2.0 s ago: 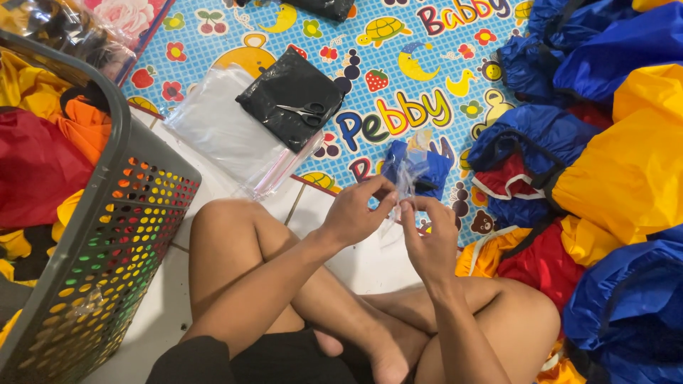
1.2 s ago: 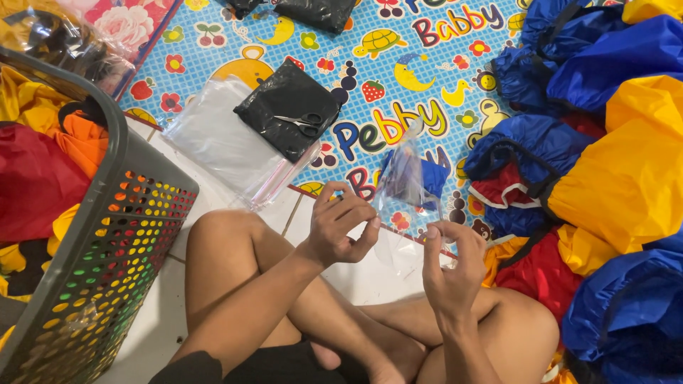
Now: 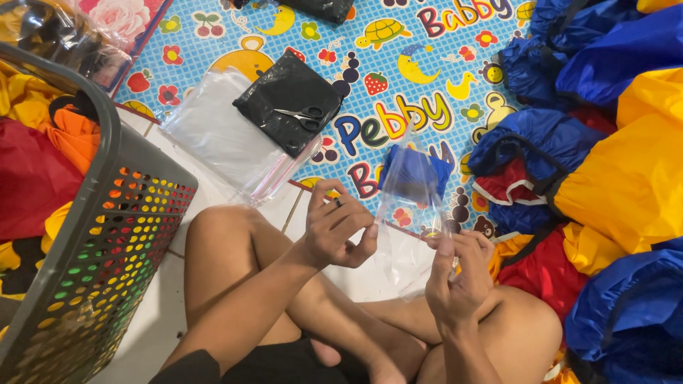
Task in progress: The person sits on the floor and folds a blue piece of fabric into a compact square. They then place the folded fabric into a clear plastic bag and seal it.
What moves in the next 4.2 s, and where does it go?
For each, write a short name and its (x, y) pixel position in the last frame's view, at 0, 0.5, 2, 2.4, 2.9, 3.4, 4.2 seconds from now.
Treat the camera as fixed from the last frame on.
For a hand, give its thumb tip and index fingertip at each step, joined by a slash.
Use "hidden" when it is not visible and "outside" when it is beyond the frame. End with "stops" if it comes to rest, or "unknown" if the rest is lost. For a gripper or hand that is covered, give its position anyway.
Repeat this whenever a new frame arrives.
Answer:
folded blue fabric: (416, 175) (416, 175) (425, 161) (397, 154) (397, 163) (408, 153) (467, 202)
clear plastic bag: (411, 205) (389, 180) (402, 212) (402, 212) (402, 212) (402, 212) (412, 207)
left hand: (375, 227)/(372, 227) (376, 202)/(372, 205) (381, 192)/(382, 188) (380, 165)/(387, 162) (379, 174)/(377, 175) (408, 148)/(399, 150) (398, 184)/(391, 191)
right hand: (443, 241)/(429, 250) (420, 210)/(409, 221) (448, 181)/(435, 170) (415, 163)/(405, 160) (417, 169)/(428, 158) (420, 161)/(426, 157) (452, 196)/(466, 180)

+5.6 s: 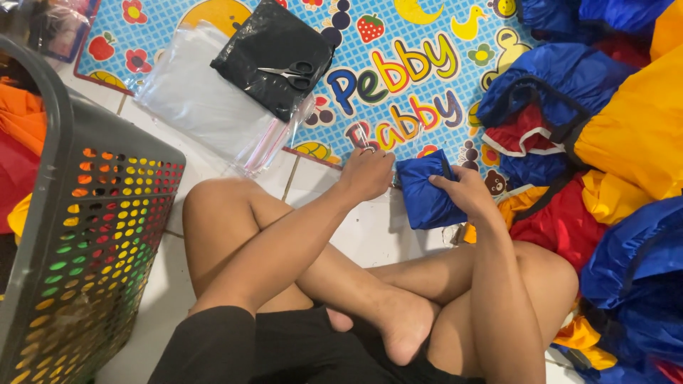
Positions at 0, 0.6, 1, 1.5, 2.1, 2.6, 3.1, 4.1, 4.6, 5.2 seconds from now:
folded blue fabric: (429, 191) (430, 175) (429, 163) (410, 163) (400, 152) (398, 142) (401, 142) (387, 140) (392, 145) (376, 141)
clear plastic bag: (379, 176) (395, 173) (390, 156) (384, 144) (377, 135) (390, 146) (402, 154) (397, 156) (406, 167) (390, 163)
left hand: (391, 173)/(389, 165) (398, 191)/(400, 190) (399, 181)/(395, 181) (352, 156)/(344, 193) (365, 131)/(338, 151) (401, 143)/(355, 151) (423, 171)/(368, 156) (408, 166)/(396, 174) (365, 154)/(371, 135) (391, 152)/(381, 151)
right hand: (428, 178)/(434, 176) (433, 162)/(437, 158) (435, 160)/(446, 153) (422, 164)/(428, 163) (416, 157)/(422, 156) (419, 154)/(426, 154) (430, 160)/(432, 155) (454, 134)/(419, 150) (441, 154)/(420, 160) (468, 157)/(447, 153)

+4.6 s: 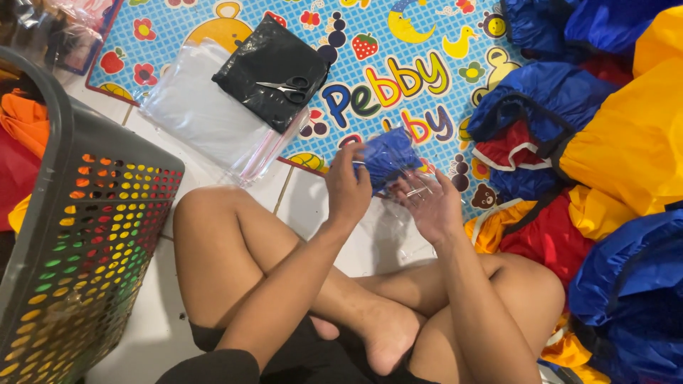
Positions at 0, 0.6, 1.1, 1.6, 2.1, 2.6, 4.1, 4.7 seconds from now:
folded blue fabric: (387, 158) (373, 154) (370, 187) (376, 198) (387, 183) (404, 190) (418, 163) (412, 165)
clear plastic bag: (399, 179) (384, 175) (386, 196) (383, 200) (389, 180) (409, 176) (423, 145) (416, 160)
left hand: (361, 166)/(367, 148) (386, 165)/(378, 164) (366, 154)/(373, 141) (337, 180)/(332, 187) (358, 138)/(363, 144) (360, 129)/(363, 115) (395, 132)/(400, 133) (376, 133)/(383, 153)
right hand: (435, 168)/(416, 173) (459, 171)/(441, 166) (501, 153)/(489, 158) (432, 182)/(432, 186) (443, 168)/(439, 171) (471, 166)/(468, 163) (467, 156)/(460, 157) (474, 159)/(464, 155)

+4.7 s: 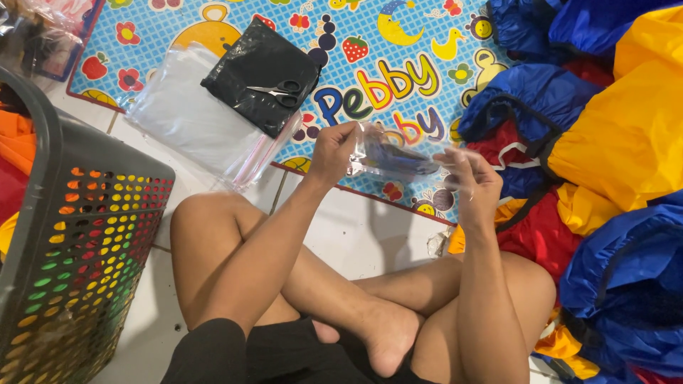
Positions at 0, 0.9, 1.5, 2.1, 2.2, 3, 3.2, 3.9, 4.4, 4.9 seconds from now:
folded blue fabric: (398, 160) (390, 170) (384, 173) (383, 159) (382, 160) (379, 164) (376, 168) (380, 168) (385, 165) (381, 172)
clear plastic bag: (401, 155) (395, 172) (387, 170) (393, 154) (391, 151) (378, 190) (372, 194) (369, 207) (377, 200) (375, 205)
left hand: (361, 129)/(368, 149) (373, 162)/(375, 167) (357, 140)/(363, 153) (356, 125)/(377, 133) (359, 132)/(377, 140) (354, 165)/(371, 176) (352, 174)/(365, 187) (368, 156)/(376, 139) (378, 170)/(379, 142) (374, 158)/(381, 142)
right hand: (459, 152)/(449, 149) (448, 173)/(433, 182) (428, 155)/(418, 168) (459, 154)/(421, 154) (424, 170)/(404, 158) (409, 155)/(379, 170) (404, 158)/(377, 174) (389, 163)/(393, 147) (381, 172)/(398, 150) (392, 167)/(399, 148)

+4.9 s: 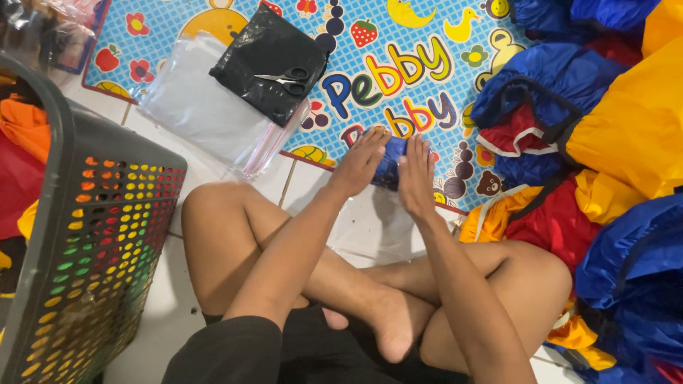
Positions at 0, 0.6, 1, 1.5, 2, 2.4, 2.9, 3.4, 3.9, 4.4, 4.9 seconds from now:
folded blue fabric: (392, 162) (393, 155) (392, 152) (391, 150) (395, 153) (395, 150) (397, 152) (396, 153) (397, 147) stops
clear plastic bag: (384, 196) (386, 188) (383, 182) (395, 156) (398, 146) stops
left hand: (384, 148)/(391, 131) (339, 188)/(351, 188) (350, 150)/(354, 146) (352, 134)/(358, 132) (372, 149)/(369, 139) (371, 118)/(374, 126) (365, 112)/(371, 123) (361, 109)/(361, 118) (369, 139)/(360, 136) (369, 137)/(370, 139) (369, 147)/(371, 144)
right hand: (402, 157)/(411, 137) (430, 207)/(422, 201) (416, 218)/(415, 184) (427, 166)/(422, 167) (439, 148)/(426, 156) (434, 115)/(423, 125) (448, 128)/(437, 134) (440, 128)/(434, 138) (429, 158)/(436, 163) (430, 155)/(425, 156) (432, 154)/(424, 154)

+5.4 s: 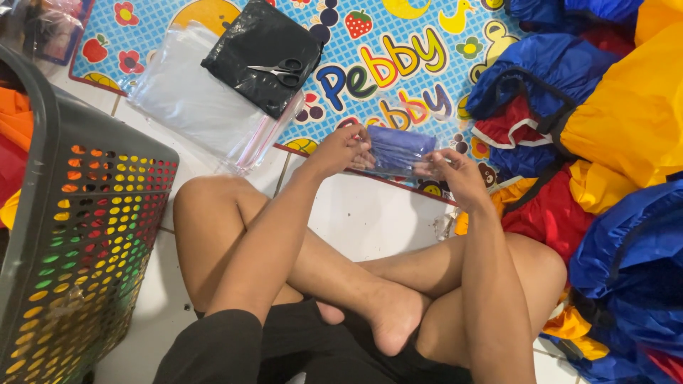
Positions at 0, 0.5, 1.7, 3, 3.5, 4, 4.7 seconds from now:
left hand: (368, 145)/(370, 142) (373, 138)/(377, 148) (371, 114)/(376, 132) (427, 175)/(419, 124) (425, 178)/(417, 129) (425, 180)/(416, 126) (410, 155)/(417, 126)
right hand: (429, 153)/(422, 155) (442, 149)/(429, 156) (446, 127)/(439, 140) (444, 125)/(436, 137) (472, 127)/(453, 140) (434, 156)/(433, 161) (436, 153)/(432, 161)

